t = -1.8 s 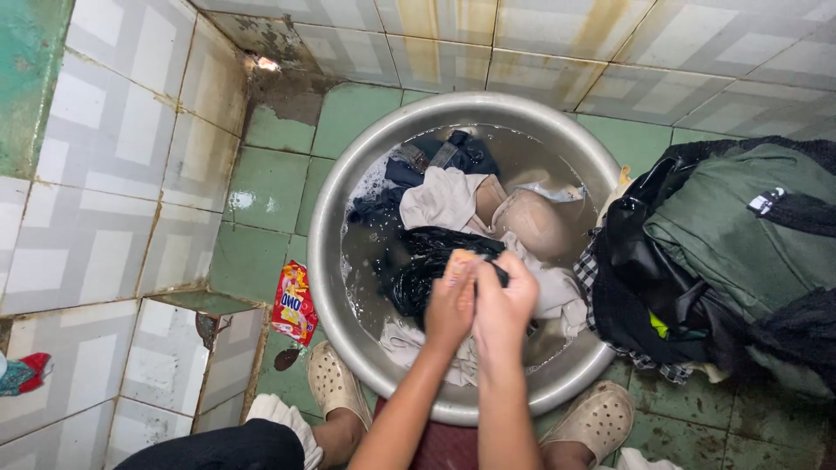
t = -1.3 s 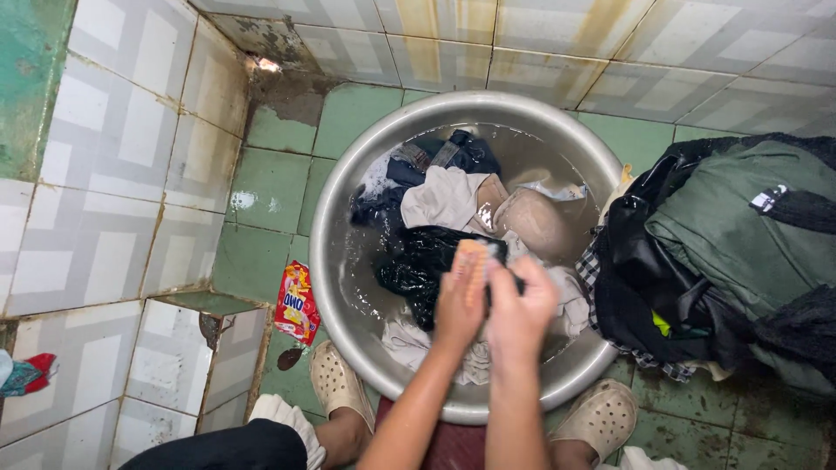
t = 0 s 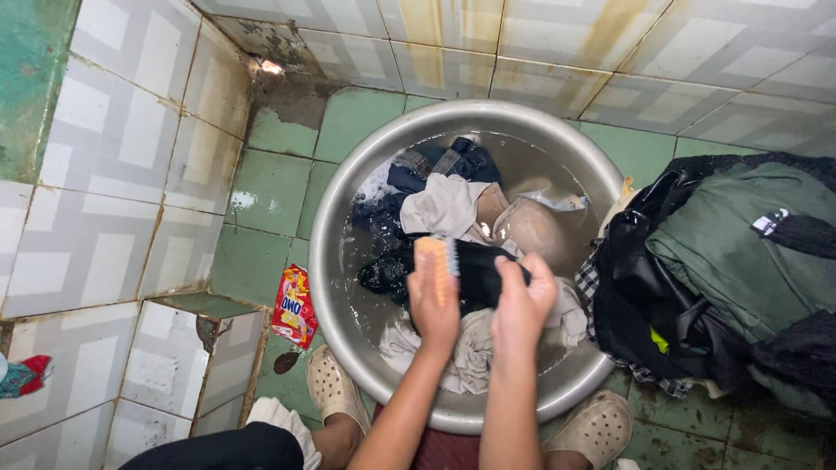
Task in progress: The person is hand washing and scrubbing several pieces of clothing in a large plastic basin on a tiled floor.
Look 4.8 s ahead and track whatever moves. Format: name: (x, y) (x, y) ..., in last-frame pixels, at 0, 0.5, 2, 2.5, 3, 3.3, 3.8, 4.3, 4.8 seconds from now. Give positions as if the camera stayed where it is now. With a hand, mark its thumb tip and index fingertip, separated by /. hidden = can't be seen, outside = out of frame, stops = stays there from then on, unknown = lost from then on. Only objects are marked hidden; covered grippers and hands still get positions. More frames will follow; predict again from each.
orange scrub brush: (438, 265) (399, 260) (403, 258) (408, 257) (410, 255) (452, 266) (449, 277) (435, 267) (417, 261)
dark green garment: (468, 272) (459, 268) (475, 275) (481, 278) (494, 295) (499, 305) (509, 298) (504, 287) (502, 282)
left hand: (452, 280)/(432, 251) (406, 264)/(380, 238) (415, 261)/(394, 235) (425, 260)/(403, 235) (425, 263)/(408, 236) (467, 280)/(470, 254) (464, 295)/(462, 269) (448, 283)/(448, 257) (430, 271)/(429, 244)
right hand: (500, 258)/(517, 278) (507, 263)/(531, 289) (544, 277)/(564, 304) (564, 282)/(585, 306) (572, 309)/(594, 336) (546, 309)/(563, 314) (573, 300)/(596, 320) (578, 288)/(601, 307) (592, 287)/(614, 309)

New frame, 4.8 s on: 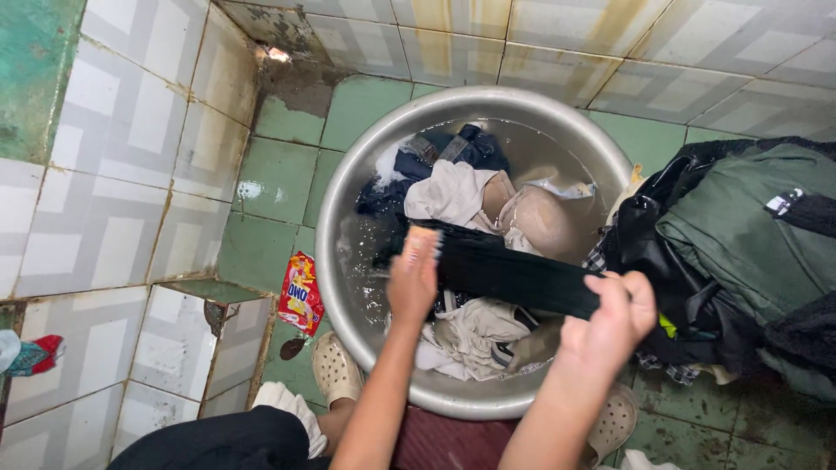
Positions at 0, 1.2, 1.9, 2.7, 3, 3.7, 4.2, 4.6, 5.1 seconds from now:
orange scrub brush: (419, 249) (445, 252) (429, 205) (419, 197) stops
dark green garment: (503, 274) (497, 276) (472, 278) (443, 251) (431, 305) (466, 286) (476, 280) (472, 302) (445, 295)
left hand: (431, 262)/(431, 236) (452, 267)/(442, 236) (444, 252)/(408, 204) (422, 254)/(425, 241) (451, 308)/(445, 301) (475, 307)/(463, 262) (469, 324)/(473, 256) (480, 352)/(496, 277) (482, 315)/(480, 286)
right hand: (593, 280)/(615, 302) (546, 277)/(565, 288) (517, 280)/(537, 294) (459, 308)/(512, 224) (444, 265)/(417, 281) (479, 292)/(483, 245) (465, 282)/(483, 262) (500, 289)/(504, 282) (432, 298)/(454, 292)

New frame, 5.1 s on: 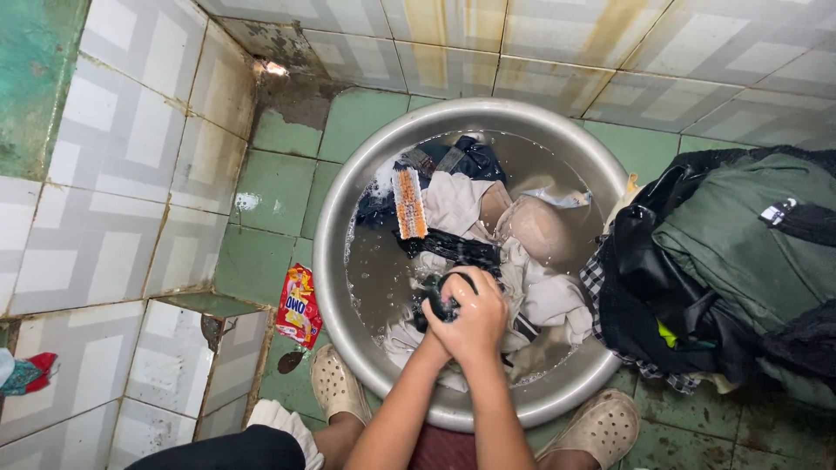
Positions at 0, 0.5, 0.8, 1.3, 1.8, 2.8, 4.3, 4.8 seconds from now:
dark green garment: (444, 300) (480, 283) (474, 292) (477, 319) (494, 308) (447, 308) (534, 330) outside
left hand: (482, 319)/(479, 291) (458, 311)/(466, 262) (414, 263)/(459, 242) (455, 279)/(457, 256) (475, 273)/(476, 284) (411, 257)/(457, 253) (529, 285)/(554, 262) outside
right hand: (431, 303)/(453, 297) (520, 267)/(509, 261) (521, 278)/(507, 256) (485, 275)/(481, 238) (517, 280)/(489, 276) (497, 284)/(475, 280) (625, 317)/(591, 294) unknown

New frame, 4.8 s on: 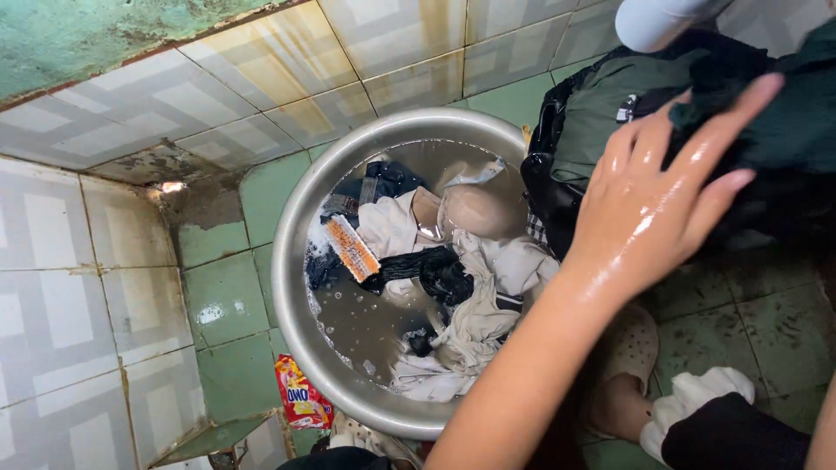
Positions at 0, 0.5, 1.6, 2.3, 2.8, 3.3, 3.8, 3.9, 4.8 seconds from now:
dark green garment: (781, 120) (654, 185) stops
black garment: (435, 273) (435, 273) (426, 289) (403, 339) (381, 334) (383, 297) (392, 290) (388, 292) (401, 342)
left hand: (721, 198)/(708, 124) (656, 238)/(673, 188) (444, 326)/(405, 295) (428, 346)/(422, 340) (336, 337)/(360, 317) (396, 337)/(388, 338) (407, 314)/(391, 313) (403, 311)/(386, 311) (378, 358)/(347, 327)

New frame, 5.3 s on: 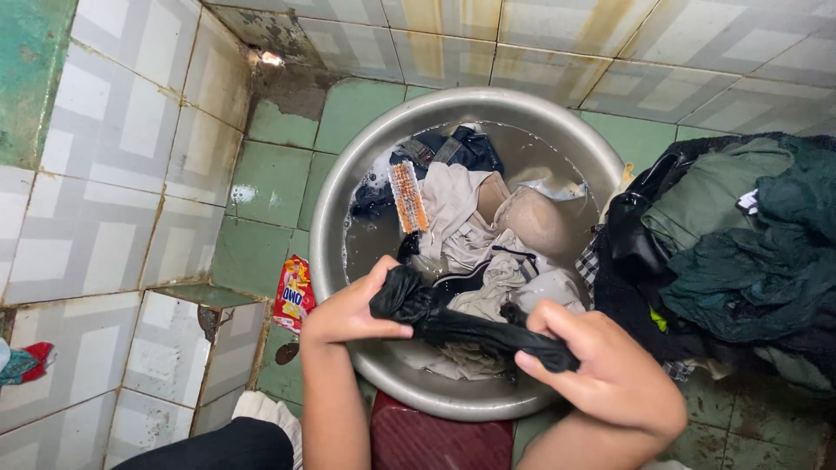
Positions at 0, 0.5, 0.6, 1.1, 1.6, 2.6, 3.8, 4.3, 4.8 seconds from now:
orange scrub brush: (408, 197) (408, 197) (408, 197) (408, 197) (402, 191) (471, 255) (457, 261) (463, 254) (460, 248)
black garment: (465, 326) (457, 275) (460, 277) (470, 276) (457, 276) (436, 265) (419, 272) (423, 267) (425, 264)
left hand: (406, 331)/(405, 277) (451, 274)/(435, 232) (453, 272)/(440, 237) (447, 275)/(441, 243) (414, 214)/(395, 201) (454, 258)/(460, 252) (466, 273)/(442, 241) (469, 268)/(454, 235) (461, 266)/(447, 229)
right hand: (522, 353)/(538, 339) (456, 270)/(460, 242) (453, 272)/(460, 241) (454, 272)/(461, 242) (490, 238)/(501, 225) (495, 236)/(484, 237) (474, 233)/(470, 242) (496, 234)/(485, 239) (498, 227)/(485, 235)

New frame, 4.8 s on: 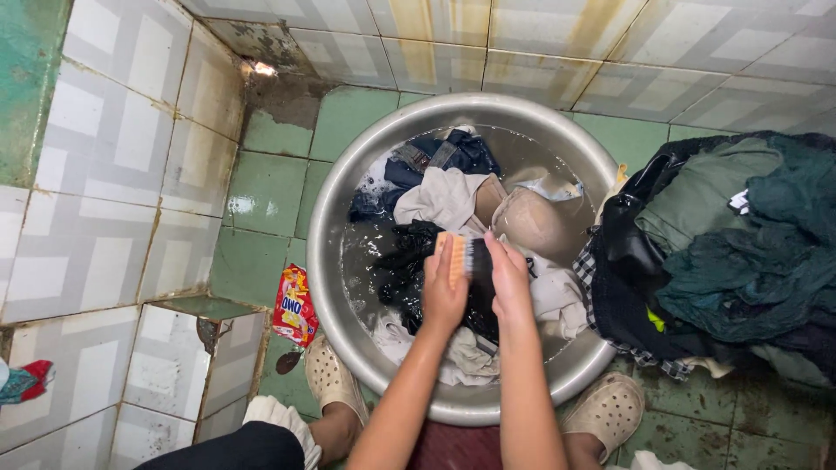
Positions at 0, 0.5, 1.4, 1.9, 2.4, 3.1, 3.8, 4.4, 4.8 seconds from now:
orange scrub brush: (455, 258) (458, 263) (465, 273) (477, 282) (459, 269) (420, 265) (474, 269) (458, 259) (474, 272)
black garment: (421, 274) (437, 277) (419, 270) (428, 272) (415, 272) (457, 280) (419, 271) stops
left hand: (456, 276)/(441, 239) (458, 272)/(444, 237) (470, 287)/(446, 250) (481, 295)/(459, 255) (451, 270)/(431, 236) (429, 268)/(414, 239) (472, 279)/(458, 246) (469, 273)/(459, 241) (476, 279)/(455, 249)
right hand: (492, 236)/(479, 244) (509, 239)/(494, 244) (496, 233)/(485, 245) (512, 239)/(499, 249) (487, 241)/(472, 250) (511, 241)/(496, 249) (500, 241)/(484, 245) (499, 237)/(486, 244) (504, 238)/(490, 249)

